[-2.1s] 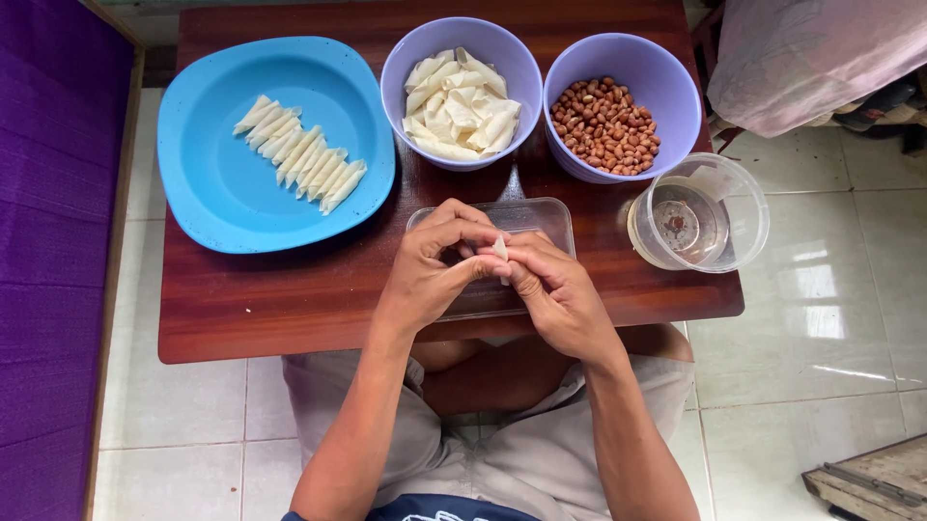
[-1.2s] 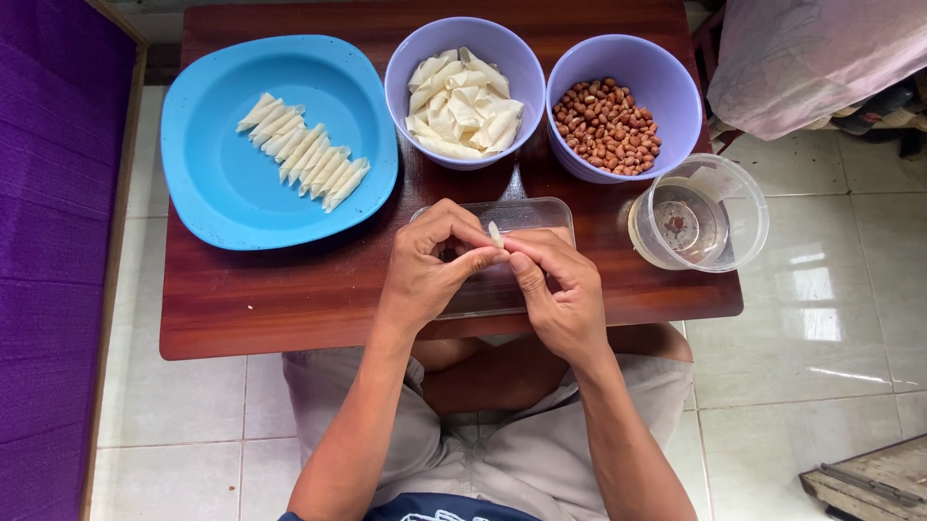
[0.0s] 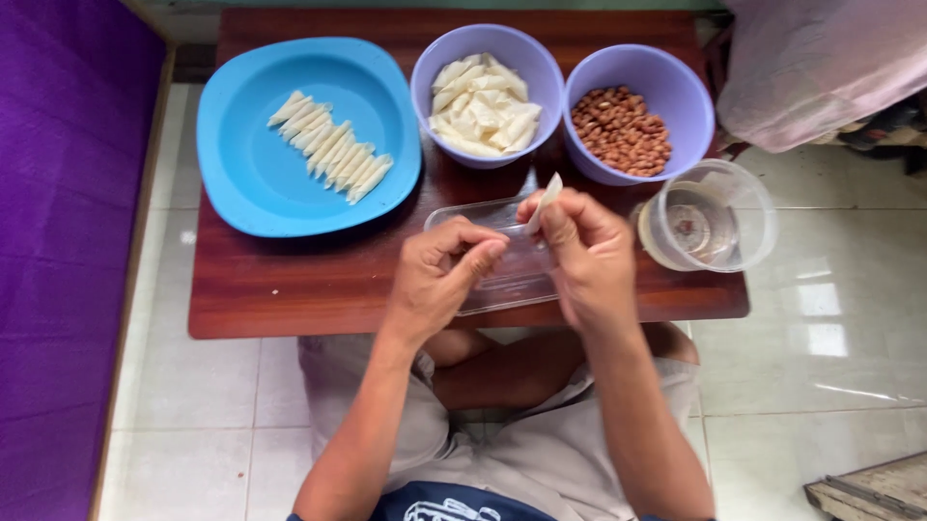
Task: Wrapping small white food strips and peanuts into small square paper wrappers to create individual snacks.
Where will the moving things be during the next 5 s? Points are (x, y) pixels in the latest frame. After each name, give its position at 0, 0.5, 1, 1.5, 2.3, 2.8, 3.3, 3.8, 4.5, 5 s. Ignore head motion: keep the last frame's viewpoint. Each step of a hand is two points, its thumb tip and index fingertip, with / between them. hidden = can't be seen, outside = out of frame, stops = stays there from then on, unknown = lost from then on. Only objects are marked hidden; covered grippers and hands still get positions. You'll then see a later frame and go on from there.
rolled white wrapper snack: (545, 203) (267, 100) hidden hidden hidden hidden (296, 85) stops
square white wrapper sheet: hidden hidden hidden hidden hidden hidden hidden (488, 74) (532, 89) (530, 83)
left hand: (500, 241)/(505, 240) (237, 103)/(227, 74) (247, 117)/(239, 74) (251, 116)/(247, 78) (254, 117)/(254, 75) (298, 103)/(298, 58) (449, 37)/(476, 11) (480, 49)/(490, 30) (515, 71)/(526, 66) (522, 75)/(524, 78)
right hand: (539, 209)/(525, 210) (327, 98)/(323, 101) (291, 93)/(274, 96) (303, 94)/(288, 99) (301, 104)/(292, 105) (445, 68)/(431, 51) (524, 113)/(521, 103) (508, 86)/(501, 93) (555, 64)/(538, 65) (557, 48)/(541, 71)

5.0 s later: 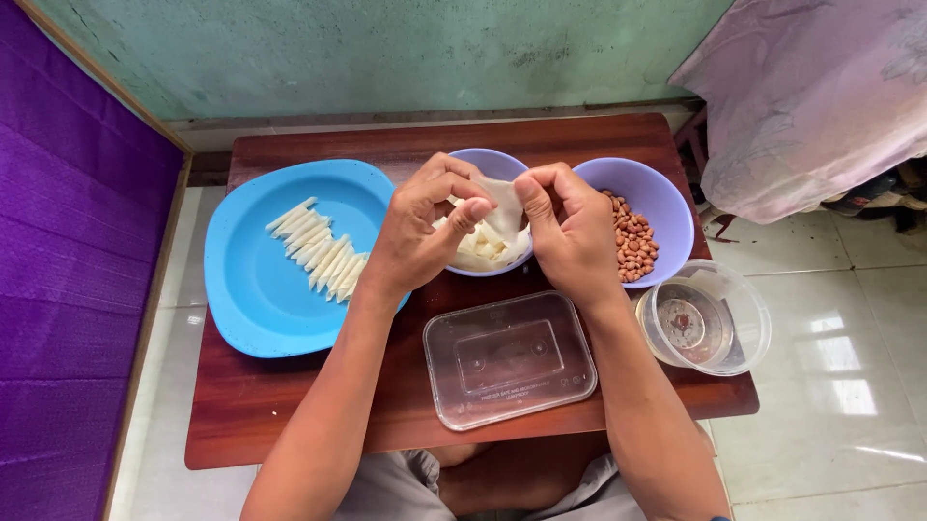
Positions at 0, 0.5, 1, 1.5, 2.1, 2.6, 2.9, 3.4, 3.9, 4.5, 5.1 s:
square white wrapper sheet: (500, 205) (494, 190) (496, 186) (489, 184) (486, 190) (481, 183) (486, 186) (490, 195) (488, 202) (484, 202) (530, 167)
left hand: (492, 200)/(494, 201) (487, 200)/(482, 153) (469, 180)/(481, 171) (483, 195)/(483, 180) (484, 196)/(485, 161) (469, 181)/(479, 174) (469, 182)/(484, 190) (494, 210)/(492, 185) (486, 192)/(490, 188) (463, 178)/(472, 187) (460, 186)/(467, 184)
right hand: (520, 178)/(509, 195) (505, 190)/(516, 176) (518, 185)/(504, 178) (500, 194)/(502, 192) (502, 196)/(510, 158) (481, 206)/(488, 198) (501, 192)/(504, 187) (505, 201)/(510, 195) (501, 197)/(502, 191) (503, 199)/(507, 195) (559, 177)/(561, 156)

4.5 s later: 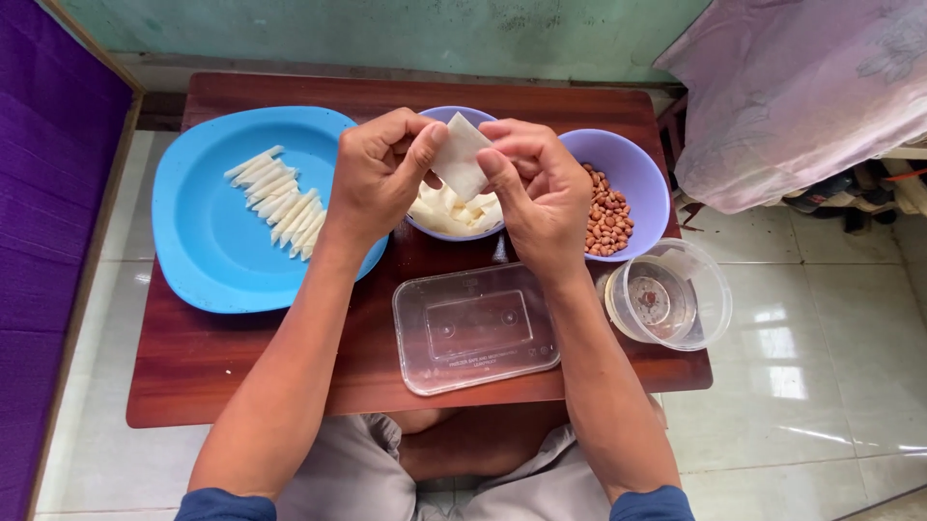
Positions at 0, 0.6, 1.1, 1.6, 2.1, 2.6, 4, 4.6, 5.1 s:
square white wrapper sheet: (461, 155) (509, 117) (491, 296) (476, 292) (476, 292) (476, 292) (476, 258) (484, 255) (485, 254)
clear rectangular plastic lid: (478, 327) (478, 327) (478, 327) (478, 327) (478, 327) (468, 304) (462, 252) stops
left hand: (440, 127)/(449, 139) (436, 137)/(444, 134) (484, 165)/(475, 174) (493, 164)/(450, 203) (494, 159)/(449, 199) (489, 176)/(444, 212) (436, 242)/(435, 238) (493, 271)/(468, 237) (468, 257)/(476, 256)
right hand: (481, 150)/(485, 147) (539, 130)/(542, 106) (531, 320)/(508, 299) (512, 296)/(508, 275) (554, 209)/(550, 183) (503, 272)/(497, 253) (496, 255)/(489, 248) (502, 259)/(508, 237) (508, 254)/(498, 253)

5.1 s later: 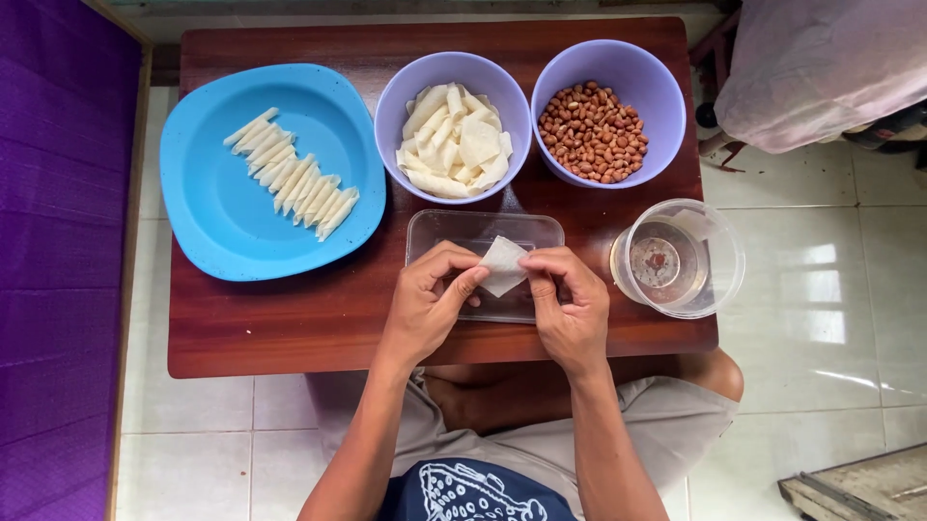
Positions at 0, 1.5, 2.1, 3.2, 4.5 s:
square white wrapper sheet: (503, 265) (506, 285) (507, 286) (506, 284) (507, 270)
left hand: (486, 268)/(494, 265) (494, 279)/(498, 273) (497, 283)/(504, 280) (502, 287)/(503, 274) (501, 277)/(511, 261)

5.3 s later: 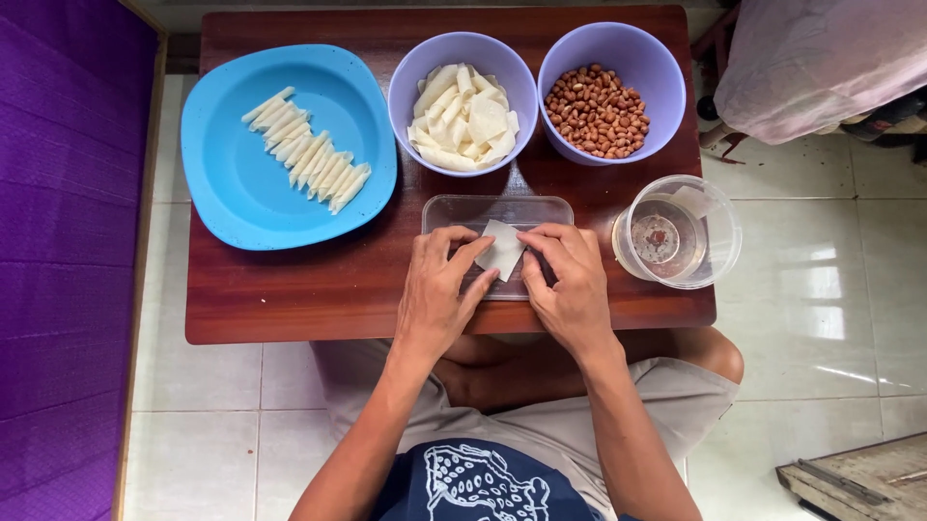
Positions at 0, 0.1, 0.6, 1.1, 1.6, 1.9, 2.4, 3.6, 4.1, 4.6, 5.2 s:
square white wrapper sheet: (501, 249) (500, 251) (506, 254) (496, 275) stops
left hand: (494, 271)/(491, 241) (496, 274)/(491, 246) (501, 266)/(500, 249) (530, 181)/(534, 160) (540, 177)/(542, 166) (539, 175)/(546, 165) (543, 176)/(546, 166) (543, 172)/(550, 161) stops
right hand: (526, 251)/(517, 238) (525, 253)/(516, 241) (522, 255)/(522, 251) (548, 165)/(546, 119) (591, 130)/(579, 119) (561, 172)/(559, 123) (609, 113)/(592, 117) (585, 130)/(579, 117) (593, 124)/(609, 127) (574, 143)/(568, 131) (566, 149)/(575, 115)

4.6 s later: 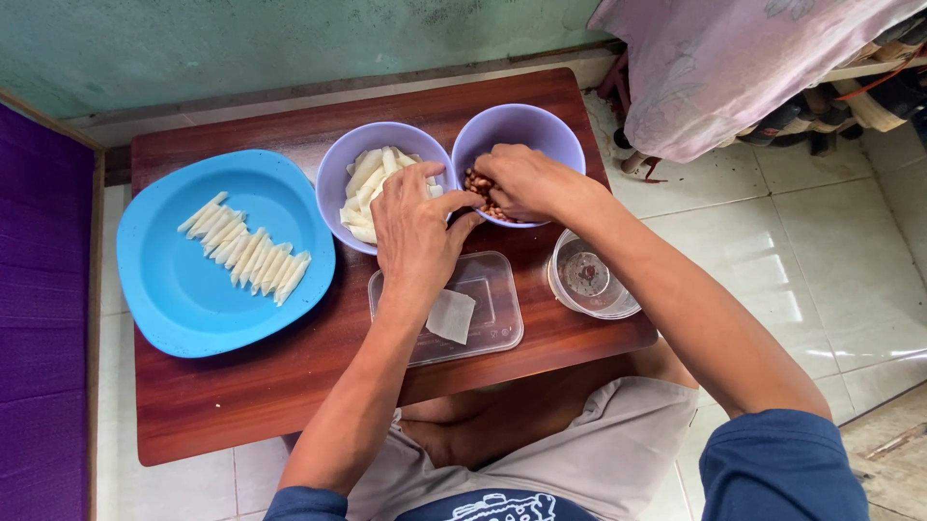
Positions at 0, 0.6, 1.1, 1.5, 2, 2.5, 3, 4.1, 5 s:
left hand: (480, 217)/(479, 207) (478, 218)/(480, 206) (478, 216)/(481, 206) (478, 217)/(480, 207) (478, 220)/(479, 210) (474, 221)/(473, 206) (477, 219)/(478, 210) (451, 335)/(454, 317) (446, 332)/(445, 330)
right hand: (495, 188)/(489, 179) (489, 195)/(490, 165) (496, 172)/(499, 172) (484, 152)/(510, 173) (524, 189)/(504, 167) (543, 153)/(523, 142) (519, 188)/(515, 184) (478, 322)/(469, 322) (458, 332)/(448, 323)

